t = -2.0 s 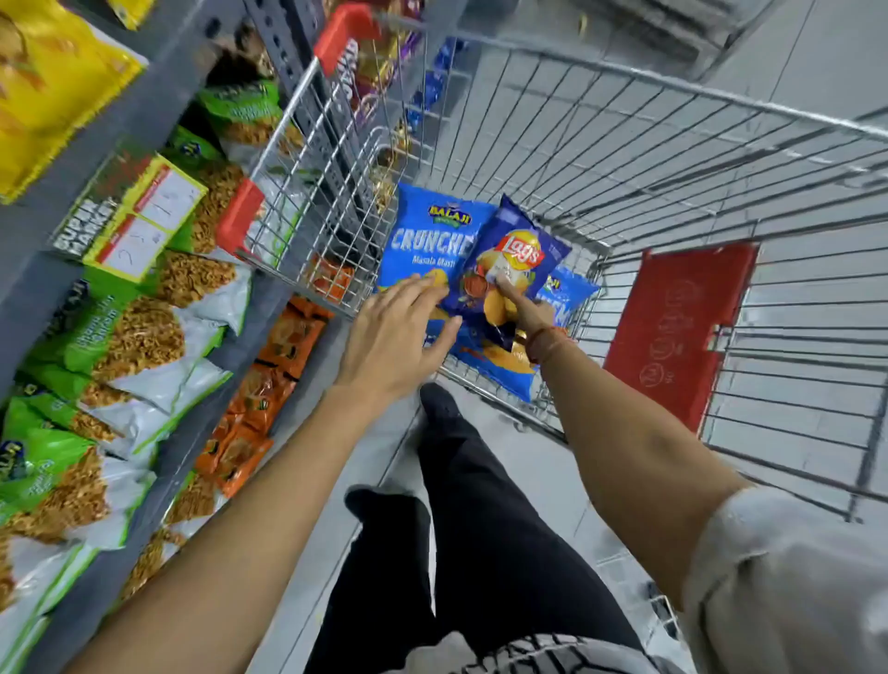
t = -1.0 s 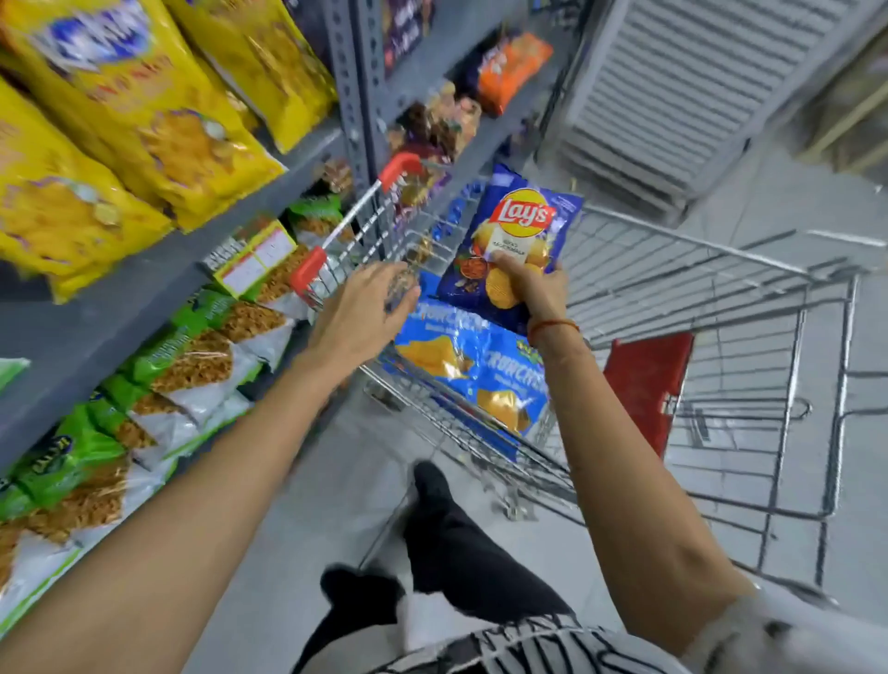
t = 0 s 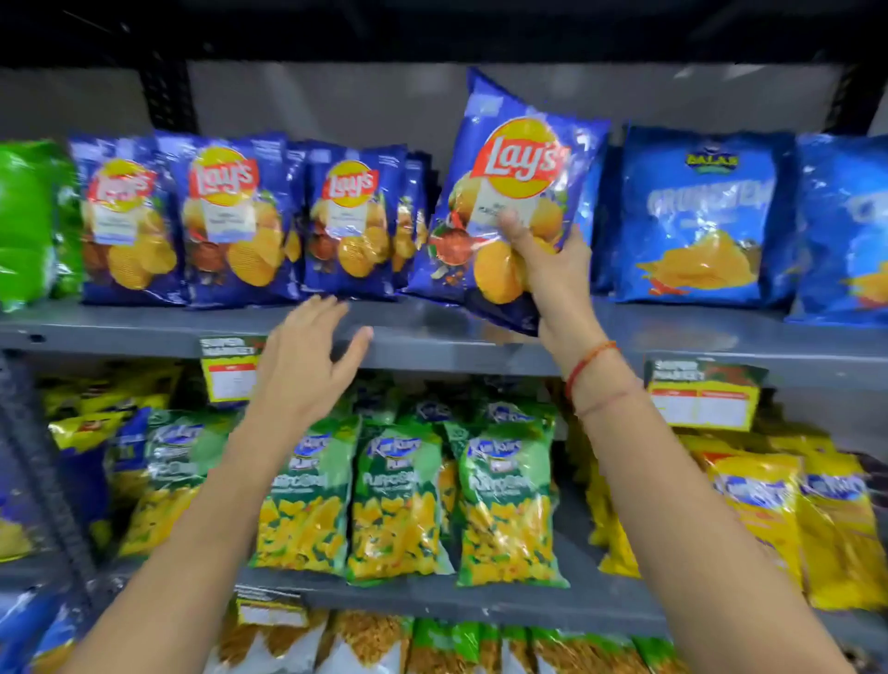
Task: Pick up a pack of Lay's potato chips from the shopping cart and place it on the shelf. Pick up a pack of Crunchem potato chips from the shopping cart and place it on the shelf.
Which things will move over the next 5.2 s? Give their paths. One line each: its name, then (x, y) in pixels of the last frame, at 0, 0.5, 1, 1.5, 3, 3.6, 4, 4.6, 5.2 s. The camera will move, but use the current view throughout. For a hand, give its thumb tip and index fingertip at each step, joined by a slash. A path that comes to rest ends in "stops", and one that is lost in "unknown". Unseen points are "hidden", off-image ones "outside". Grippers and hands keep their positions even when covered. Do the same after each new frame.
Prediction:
dark blue Lay's chips pack: (502, 204) (369, 230) (359, 229) (366, 231) stops
blue Balaji Crunchem chips pack: hidden hidden hidden hidden outside outside outside outside (702, 238)
left hand: (368, 334)/(343, 312) (367, 346)/(338, 328) (367, 347)/(338, 324) (615, 413)/(607, 392) outside outside outside (862, 187)/(793, 188) (692, 187)/(667, 204)
right hand: (497, 218)/(520, 210) (358, 231)/(394, 220) (367, 239)/(415, 227) (699, 341)/(740, 325) outside outside outside outside (771, 202)/(789, 207)

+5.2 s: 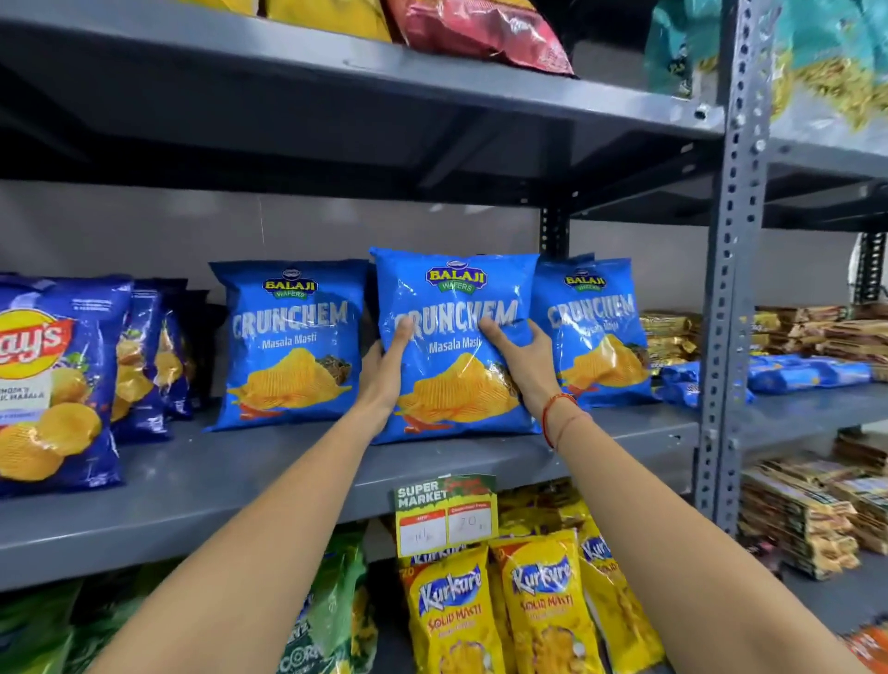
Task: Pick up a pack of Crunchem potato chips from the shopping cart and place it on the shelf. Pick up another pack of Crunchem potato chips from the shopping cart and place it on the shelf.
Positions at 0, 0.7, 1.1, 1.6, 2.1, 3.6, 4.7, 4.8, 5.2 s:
blue Balaji Crunchem chips pack: outside outside outside outside outside (700, 495) (292, 354) stops
left hand: (410, 313)/(409, 322) (513, 367)/(494, 346) (723, 630)/(710, 615) outside outside (639, 489)/(629, 467) (253, 341)/(259, 341) (246, 340)/(244, 343) (245, 353)/(203, 355)
right hand: (478, 321)/(503, 319) (581, 355)/(581, 360) (782, 591)/(785, 597) outside outside (724, 512)/(743, 511) (304, 331)/(345, 331) (295, 336)/(339, 335) (298, 341)/(370, 313)

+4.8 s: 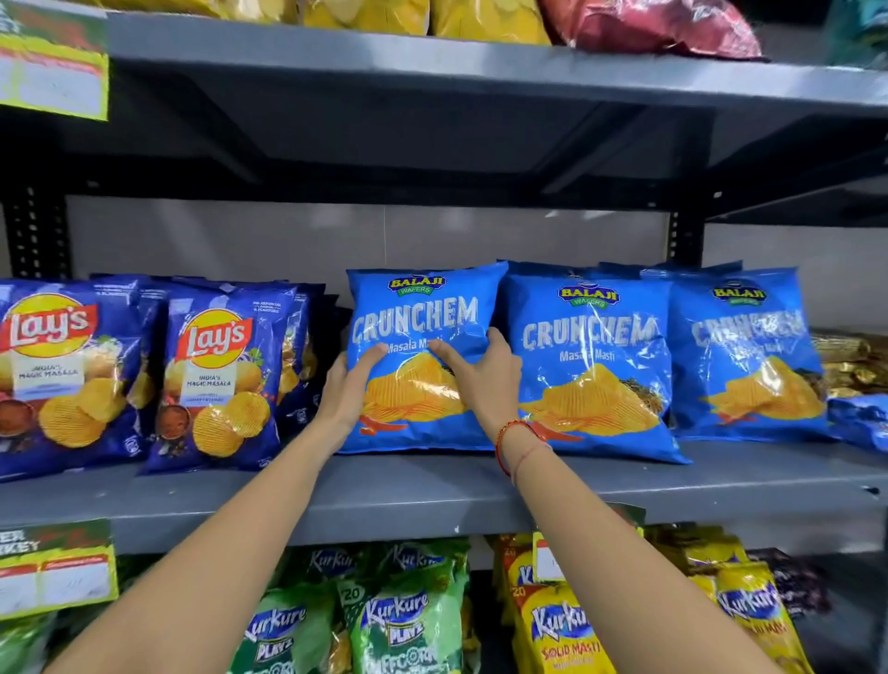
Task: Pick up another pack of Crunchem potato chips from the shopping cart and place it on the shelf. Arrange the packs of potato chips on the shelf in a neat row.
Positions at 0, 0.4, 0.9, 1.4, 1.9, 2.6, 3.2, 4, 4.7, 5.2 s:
dark blue Lay's chips pack: (218, 377) (218, 377) (218, 377) (218, 375) (211, 366) (206, 363) (200, 372) stops
left hand: (384, 344)/(379, 346) (383, 356)/(343, 355) (252, 452)/(230, 430) (170, 483)/(165, 497) (159, 490)/(163, 507) (170, 476)/(170, 477) (371, 324)/(368, 347) (385, 343)/(369, 342) (486, 314)/(473, 297) (561, 318)/(527, 333)
right hand: (431, 342)/(467, 343) (433, 347)/(498, 322) (300, 368)/(331, 343) (205, 435)/(245, 396) (207, 425)/(250, 392) (251, 385)/(295, 357) (447, 328)/(503, 332) (444, 330)/(456, 330) (602, 310)/(653, 292) (662, 309)/(668, 327)

